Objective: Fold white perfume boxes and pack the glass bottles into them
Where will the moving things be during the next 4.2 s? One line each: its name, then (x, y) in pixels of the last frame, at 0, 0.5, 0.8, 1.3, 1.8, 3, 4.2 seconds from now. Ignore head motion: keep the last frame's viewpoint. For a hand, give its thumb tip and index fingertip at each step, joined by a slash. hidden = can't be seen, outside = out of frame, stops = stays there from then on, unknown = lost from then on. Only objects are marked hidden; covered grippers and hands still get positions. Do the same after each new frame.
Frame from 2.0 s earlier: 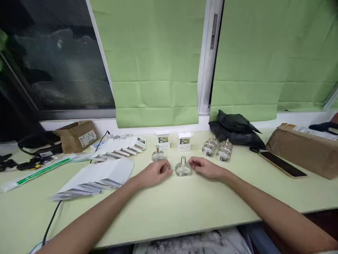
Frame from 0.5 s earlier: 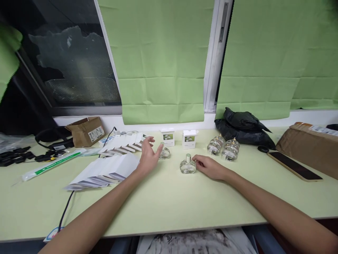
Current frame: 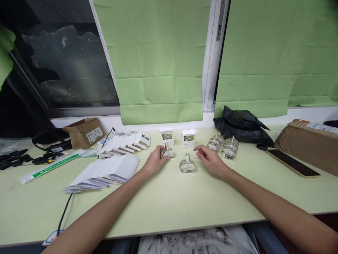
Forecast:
round glass perfume bottle: (168, 152) (179, 154) (177, 153) (173, 152) stops
round glass perfume bottle: (187, 166) (187, 166) (187, 166) (189, 160) (192, 155) (190, 155) (193, 151)
left hand: (169, 157)/(165, 150) (177, 160)/(177, 154) (173, 157)/(173, 151) (168, 156)/(169, 149) (166, 156)/(166, 149) (173, 157)/(171, 152) (167, 137)/(161, 138)
right hand: (198, 153)/(194, 151) (192, 158)/(187, 160) (194, 155)/(189, 156) (190, 161)/(190, 158) (194, 156)/(193, 150) (194, 156)/(191, 148) (199, 150)/(199, 143)

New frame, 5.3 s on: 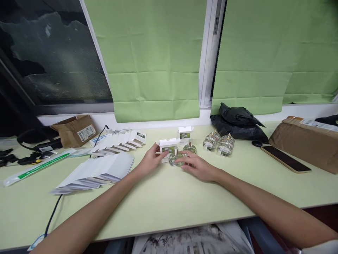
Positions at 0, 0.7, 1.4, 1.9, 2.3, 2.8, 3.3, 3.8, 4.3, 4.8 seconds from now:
round glass perfume bottle: (176, 159) (180, 160) (182, 162) (191, 147) (183, 153) (181, 156) (183, 148) hidden hidden hidden
white perfume box with green picture: (168, 151) (164, 151) (171, 151) (175, 156) (179, 161) stops
left hand: (168, 151)/(166, 147) (163, 151)/(160, 139) (158, 154)/(168, 152) (167, 160)/(172, 154) (173, 164)/(173, 152) (169, 162)/(171, 150) (176, 159)/(175, 154) (180, 160)/(176, 157) (176, 162)/(170, 148) (172, 159)/(174, 152)
right hand: (184, 166)/(175, 163) (184, 164)/(184, 152) (186, 162)/(185, 158) (197, 151)/(196, 144) (190, 157)/(189, 149) (189, 162)/(186, 154) (192, 154)/(188, 141) (191, 156)/(182, 151) (193, 154)/(185, 149) (195, 155)/(183, 152)

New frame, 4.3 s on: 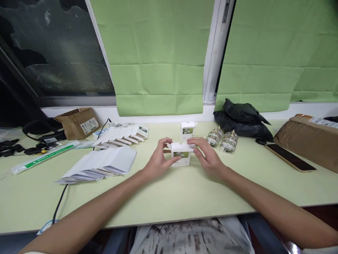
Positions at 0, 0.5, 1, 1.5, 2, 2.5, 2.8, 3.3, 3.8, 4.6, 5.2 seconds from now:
white perfume box with green picture: (181, 155) (181, 156) (180, 156) (181, 155) (181, 155) (181, 155) (181, 155) (182, 158) (182, 157) (181, 162) (181, 163)
left hand: (179, 157)/(172, 143) (174, 154)/(176, 147) (175, 152)/(174, 146) (175, 152)/(176, 149) (173, 152)/(175, 147) (173, 152)/(175, 148) (174, 151)/(176, 147) (176, 159)/(176, 156) (179, 163)/(176, 149) (188, 177)/(187, 154) (186, 170)/(186, 154)
right hand: (196, 150)/(188, 144) (198, 151)/(186, 147) (196, 152)/(186, 148) (197, 148)/(195, 141) (193, 153)/(186, 146) (192, 153)/(185, 146) (192, 153)/(186, 147) (194, 153)/(189, 149) (193, 154)/(188, 151) (193, 154)/(187, 152) (191, 158)/(187, 152)

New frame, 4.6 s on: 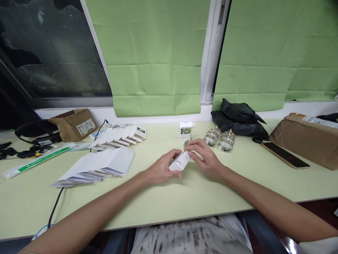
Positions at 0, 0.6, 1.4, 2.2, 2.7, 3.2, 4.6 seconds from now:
left hand: (186, 177)/(185, 154) (184, 170)/(184, 154) (183, 171)/(188, 154) (185, 169)/(185, 151) (187, 171)/(185, 152) (188, 173)/(185, 152) (184, 170)/(189, 153)

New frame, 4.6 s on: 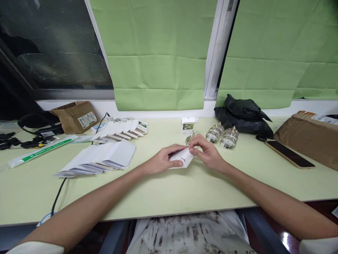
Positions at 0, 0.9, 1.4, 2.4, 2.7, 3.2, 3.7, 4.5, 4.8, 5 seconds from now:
white perfume box with green picture: (182, 158) (183, 155) (184, 153) (178, 151) (178, 151) (179, 151) (179, 151) (165, 128) (163, 124) (163, 125)
left hand: (185, 165)/(191, 149) (181, 159)/(187, 147) (173, 155)/(184, 152) (176, 149)/(176, 141) (176, 149)/(178, 141) (176, 148)/(176, 140) (178, 156)/(176, 139) (163, 130)/(161, 121) (162, 126)/(158, 117) (169, 128)/(162, 112)
right hand: (191, 150)/(190, 150) (191, 147)/(191, 145) (190, 146)/(191, 145) (187, 149)/(182, 140) (186, 150)/(183, 142) (187, 150)/(183, 140) (188, 150)/(183, 140) (190, 150)/(187, 143) (196, 143)/(196, 137) (196, 141)/(198, 132)

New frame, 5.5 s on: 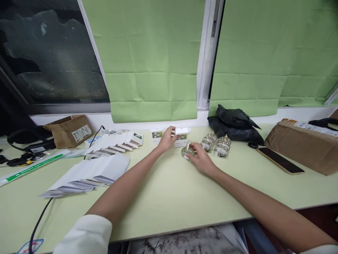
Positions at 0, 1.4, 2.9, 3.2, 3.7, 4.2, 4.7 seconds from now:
round glass perfume bottle: (187, 152) (193, 142) (177, 157) (178, 155) (176, 153) stops
white perfume box with green picture: (181, 138) (175, 156) (177, 166) stops
left hand: (180, 135)/(178, 130) (161, 159)/(171, 158) (175, 165)/(177, 159) (178, 167)/(175, 165) (179, 166)/(175, 164) stops
right hand: (187, 153)/(188, 146) (197, 142)/(198, 140) (183, 162)/(181, 155) (189, 155)/(189, 143) (191, 156)/(182, 147) (191, 156)/(177, 147) (190, 156)/(177, 149)

